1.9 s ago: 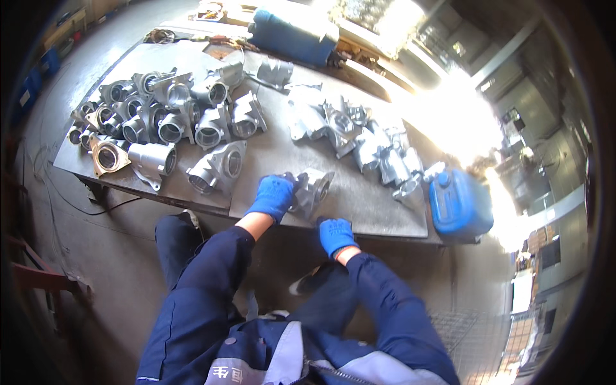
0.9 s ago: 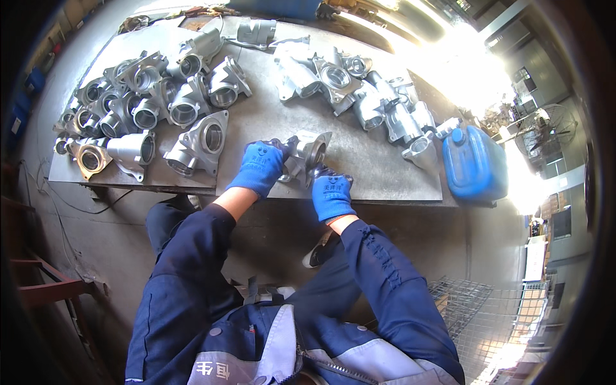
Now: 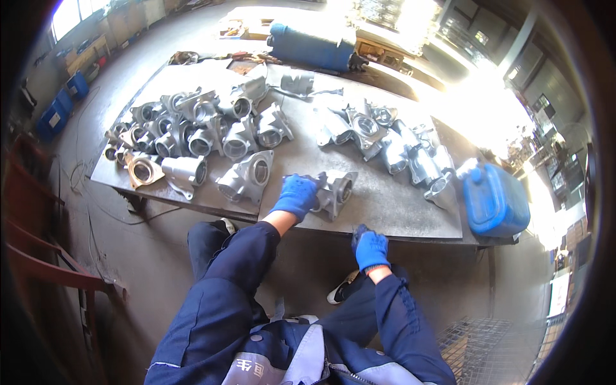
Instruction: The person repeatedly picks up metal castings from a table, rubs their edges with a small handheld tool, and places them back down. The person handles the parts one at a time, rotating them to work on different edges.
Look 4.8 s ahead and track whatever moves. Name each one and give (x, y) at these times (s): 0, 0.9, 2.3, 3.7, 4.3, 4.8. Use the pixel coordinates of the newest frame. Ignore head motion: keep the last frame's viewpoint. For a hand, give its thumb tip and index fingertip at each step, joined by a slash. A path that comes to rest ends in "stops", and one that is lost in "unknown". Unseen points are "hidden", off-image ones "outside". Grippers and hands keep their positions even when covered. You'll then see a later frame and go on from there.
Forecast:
silver flanged metal casting: (332, 192) (289, 159) stops
silver flanged metal casting: (330, 125) (325, 119) (341, 208) (339, 210) (338, 211) (332, 210)
small dark deburring tool: (358, 234) (370, 257) hidden (362, 215) (353, 227) (346, 233)
left hand: (313, 196)/(320, 177) (334, 138)/(330, 131) (333, 216)/(359, 197) (328, 218)/(352, 195) stops
right hand: (356, 233)/(360, 235) (372, 242)/(358, 241) (351, 230)/(348, 233) (365, 220)/(364, 221) (350, 230)/(351, 232) (342, 227)/(343, 225)

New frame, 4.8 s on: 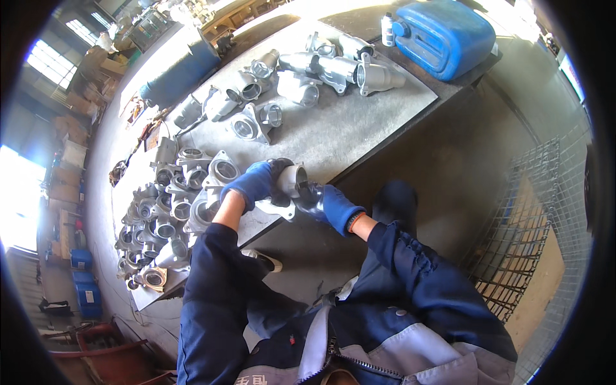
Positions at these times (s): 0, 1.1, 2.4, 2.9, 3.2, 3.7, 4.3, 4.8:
silver flanged metal casting: (286, 187) (292, 168) (291, 163) (283, 165) (286, 174) (290, 170) (296, 169) (296, 169)
small dark deburring tool: (310, 197) (315, 157) (310, 155) (345, 215) (348, 204) (318, 171) (323, 174) (327, 176)
left hand: (285, 199)/(290, 164) (279, 166)/(275, 160) (286, 172)/(281, 147) (285, 179)/(285, 155) (307, 190)/(304, 170) (289, 201)/(267, 176) (292, 209)/(273, 179) (297, 201)/(275, 177)
right hand: (298, 198)/(304, 192) (317, 162)/(319, 164) (316, 158)/(317, 158) (329, 200)/(330, 203) (335, 193)/(333, 186) (320, 174)/(323, 173) (292, 205)/(299, 209) (325, 179)/(331, 179)

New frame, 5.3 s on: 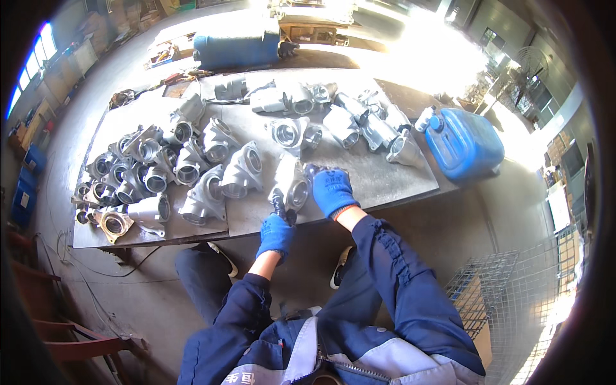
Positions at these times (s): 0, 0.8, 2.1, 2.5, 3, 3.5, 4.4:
silver flanged metal casting: (292, 185) (288, 186) (286, 187) (301, 176) (300, 181) (300, 179) (302, 175)
small dark deburring tool: (311, 171) (303, 175) (291, 205) (318, 204) (324, 172) (316, 187) (320, 200)
left hand: (290, 214)/(273, 192) (293, 164)/(286, 161) (268, 198)/(267, 195) (296, 155)/(294, 146) (305, 158)/(302, 159) (304, 155)/(300, 157) (296, 148)/(294, 153)
right hand: (313, 176)/(313, 176) (301, 189)/(303, 189) (287, 210)/(290, 200) (308, 186)/(303, 189) (321, 178)/(322, 175) (316, 188)/(316, 185) (318, 202)/(320, 203)

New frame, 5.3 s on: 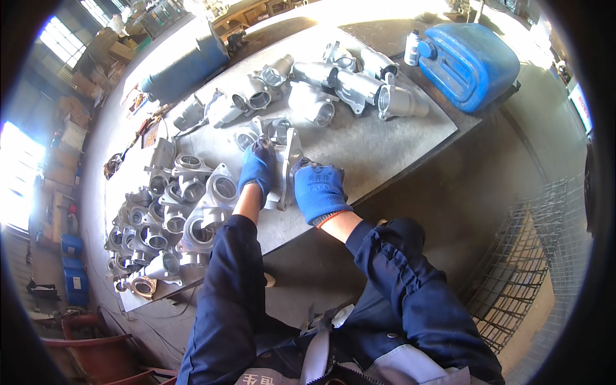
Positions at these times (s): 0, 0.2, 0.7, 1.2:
silver flanged metal casting: (284, 167) (284, 168) (287, 169) (291, 186)
small dark deburring tool: (303, 166) (302, 168) (293, 218) (305, 204)
left hand: (267, 146)/(267, 147) (268, 145)/(270, 145) (267, 146)/(267, 146) (276, 156)/(274, 157)
right hand: (303, 173)/(304, 173) (302, 182)/(302, 181) (294, 231)/(294, 229) (296, 215)/(299, 201)

